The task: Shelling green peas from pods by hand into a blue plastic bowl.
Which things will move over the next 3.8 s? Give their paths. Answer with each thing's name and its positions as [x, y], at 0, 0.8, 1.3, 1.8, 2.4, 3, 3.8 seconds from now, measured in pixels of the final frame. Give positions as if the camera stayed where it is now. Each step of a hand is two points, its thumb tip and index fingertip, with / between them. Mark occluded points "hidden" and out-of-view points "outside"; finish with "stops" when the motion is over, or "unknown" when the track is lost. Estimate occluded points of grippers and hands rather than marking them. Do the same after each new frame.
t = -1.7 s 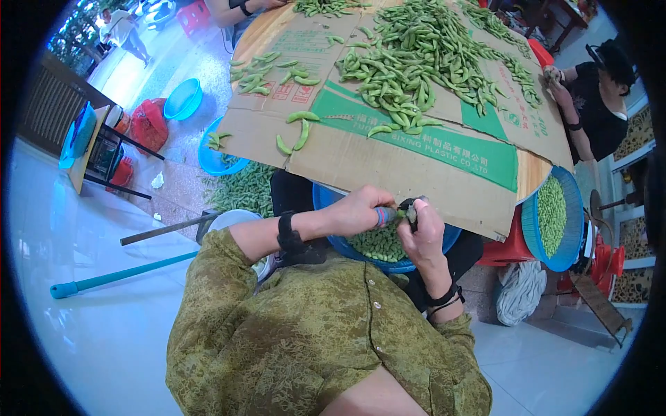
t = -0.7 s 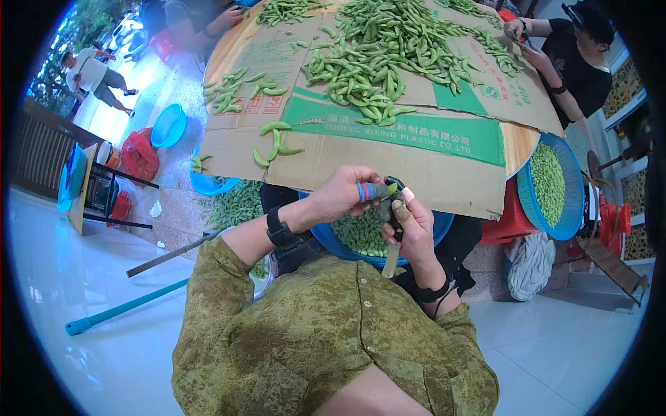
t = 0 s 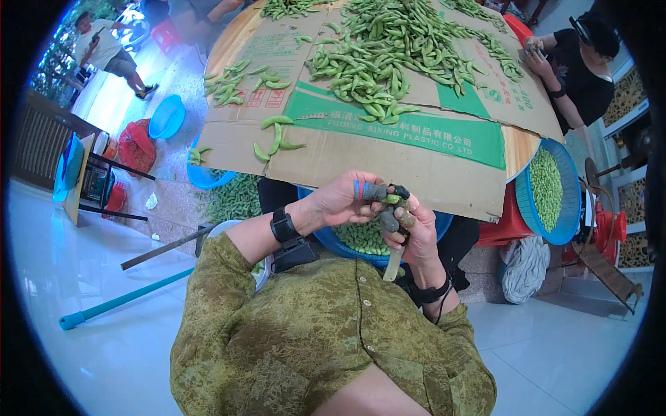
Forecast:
small knife with pale handle: [395, 256] [394, 257] [406, 210] [412, 211] [396, 218] [392, 255] [389, 250]
left hand: [381, 186]/[387, 192] [380, 193]/[382, 191] [379, 214]/[385, 206] [388, 205]/[387, 208] [318, 155]/[318, 143] [345, 90]/[348, 85] [377, 185]/[378, 176]
right hand: [400, 209]/[389, 189] [394, 208]/[386, 189] [400, 209]/[403, 197] [399, 213]/[405, 206] [392, 221]/[396, 212] [389, 217]/[380, 218] [404, 193]/[391, 186]

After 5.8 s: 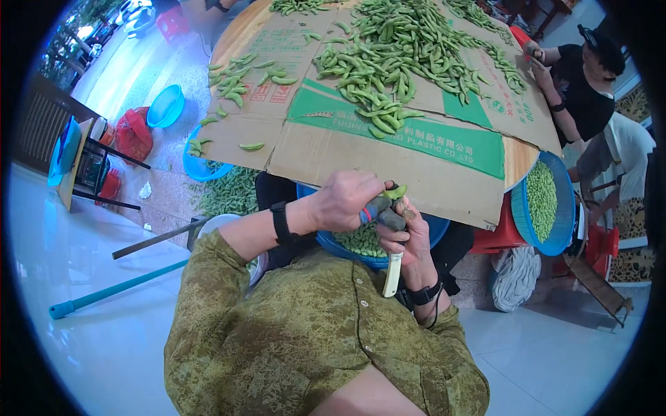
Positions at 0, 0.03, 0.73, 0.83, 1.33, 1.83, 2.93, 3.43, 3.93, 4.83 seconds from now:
small knife with pale handle: [394, 268] [394, 268] [407, 213] [400, 215] [386, 222] [384, 221] [390, 243] [386, 252] [385, 253] [400, 208]
green pea pod: [394, 192] [395, 191] [393, 203] [388, 211] [370, 224] [367, 225] hidden hidden hidden hidden
green pea pod: hidden hidden hidden hidden hidden hidden hidden [389, 183] [387, 192] [392, 206]
left hand: [374, 205]/[384, 189] [377, 204]/[387, 187] [372, 217]/[382, 207] [370, 222]/[380, 213] [353, 234]/[364, 228] [351, 227]/[360, 222] [364, 121]/[365, 111] [374, 184]/[377, 176] [375, 193]/[381, 192] [382, 195]/[387, 201]
right hand: [403, 206]/[388, 185] [403, 205]/[388, 184] [388, 212]/[401, 195] [388, 217]/[399, 200] [379, 227]/[386, 213] [377, 228]/[384, 217] [390, 222]/[383, 216] [397, 204]/[386, 184] [387, 209]/[384, 187] [390, 217]/[393, 196]

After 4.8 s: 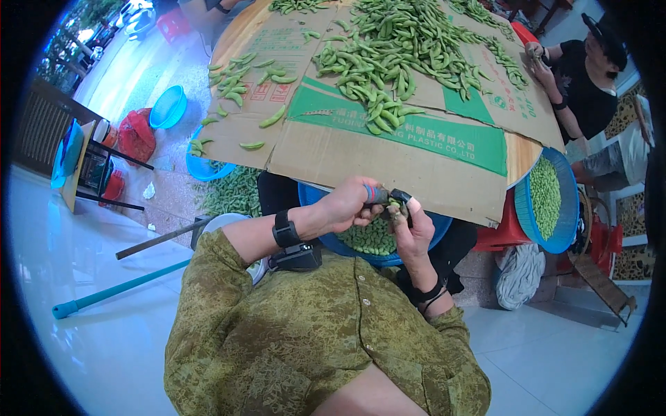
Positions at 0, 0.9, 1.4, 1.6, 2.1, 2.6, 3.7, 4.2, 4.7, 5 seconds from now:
small knife with pale handle: [402, 206] [395, 212] [399, 257] [394, 260] [408, 245] [398, 256] [401, 260] [403, 267] [401, 266] [396, 262]
green pea pod: [393, 204] [373, 200] hidden hidden hidden hidden hidden hidden hidden hidden
green pea pod: hidden hidden hidden hidden [420, 138] [411, 183] [405, 193] [408, 202] [403, 189] [406, 185]
left hand: [383, 193]/[388, 199] [356, 202]/[357, 203] [379, 121]/[385, 118] [382, 115]/[386, 115] [411, 147]/[418, 144] [395, 187]/[395, 193] [385, 199]/[392, 191] [385, 198]/[393, 205] [373, 199]/[392, 184] [391, 192]/[400, 182]
right hand: [391, 216]/[394, 194] [389, 216]/[393, 203] [401, 214]/[396, 206] [408, 213]/[395, 210] [433, 199]/[421, 196] [415, 199]/[405, 176] [408, 210]/[399, 189] [415, 214]/[399, 196] [409, 200]/[396, 182] [409, 200]/[399, 182]

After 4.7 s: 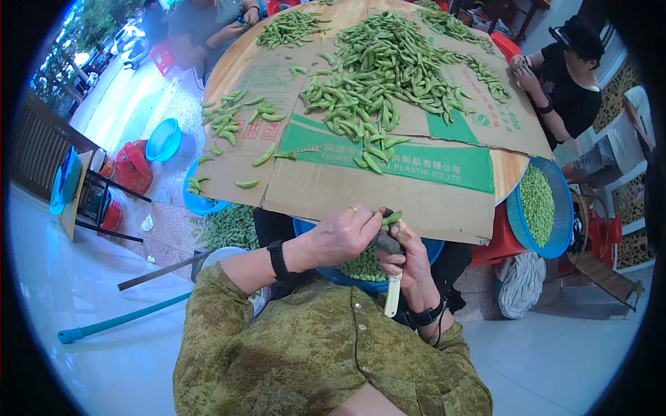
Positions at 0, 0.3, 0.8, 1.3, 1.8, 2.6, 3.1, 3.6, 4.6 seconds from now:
small knife with pale handle: [394, 291] [389, 288] [408, 235] [390, 247] [392, 245] [386, 238] [400, 267] [392, 281] [393, 294]
green pea pod: [391, 218] [393, 216] [391, 225] [376, 243] [380, 244] hidden hidden hidden hidden
green pea pod: hidden hidden hidden hidden hidden hidden [395, 160] [399, 214] [393, 221]
left hand: [363, 231]/[380, 215] [380, 223]/[387, 213] [373, 239]/[384, 230] [361, 253]/[377, 239] [357, 257]/[377, 241] [339, 137]/[350, 128] [384, 173]/[387, 168] [385, 217]/[387, 215] [380, 228]/[382, 219]
right hand: [398, 228]/[384, 213] [397, 229]/[386, 212] [389, 233]/[404, 214] [381, 249]/[386, 229] [384, 250]/[388, 234] [379, 245]/[379, 232] [415, 222]/[408, 207] [401, 231]/[390, 210] [402, 234]/[388, 214]

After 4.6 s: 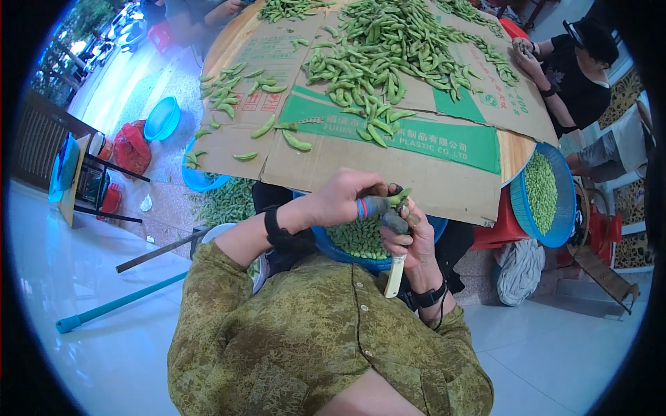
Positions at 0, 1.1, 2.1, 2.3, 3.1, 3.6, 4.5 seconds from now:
small knife with pale handle: [396, 272] [396, 249] [404, 245] [412, 247] [402, 265] [407, 252] [398, 249]
green pea pod: [399, 197] [391, 196] [400, 224] [397, 210] [404, 209] [400, 215] [397, 206]
left hand: [385, 203]/[388, 193] [385, 203]/[388, 198] [385, 221]/[397, 209] [388, 217]/[394, 202] [379, 234]/[399, 223] [373, 222]/[372, 207] [391, 212]/[388, 202]
right hand: [408, 210]/[394, 189] [397, 204]/[391, 196] [411, 210]/[412, 208] [407, 215]/[414, 206] [402, 215]/[400, 217] [401, 218]/[405, 218] [399, 223]/[395, 198]

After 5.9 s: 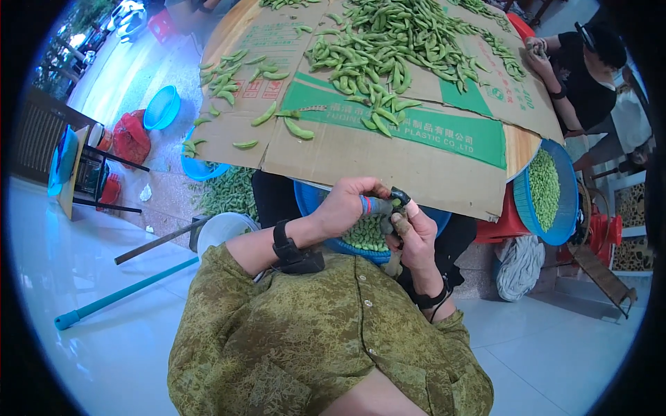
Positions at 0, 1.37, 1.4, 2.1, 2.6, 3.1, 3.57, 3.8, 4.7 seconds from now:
small knife with pale handle: [394, 258] [401, 252] [400, 251] [390, 238] [397, 244] [382, 257] [387, 252] [387, 253] [396, 256]
green pea pod: hidden hidden hidden hidden hidden [378, 156] [393, 187] [394, 189] [400, 206]
left hand: [387, 205]/[391, 200] [387, 214]/[392, 202] [388, 215]/[393, 203] [389, 217]/[395, 204] [327, 128]/[331, 115] [368, 159]/[368, 152] [383, 192]/[383, 179] [386, 193]/[383, 175] [392, 193]/[393, 190]
right hand: [396, 217]/[392, 192] [397, 211]/[398, 209] [397, 212]/[398, 208] [401, 208]/[404, 196] [398, 211]/[394, 205] [396, 216]/[382, 212] [399, 203]/[390, 183] [397, 205]/[390, 183] [403, 217]/[393, 199]

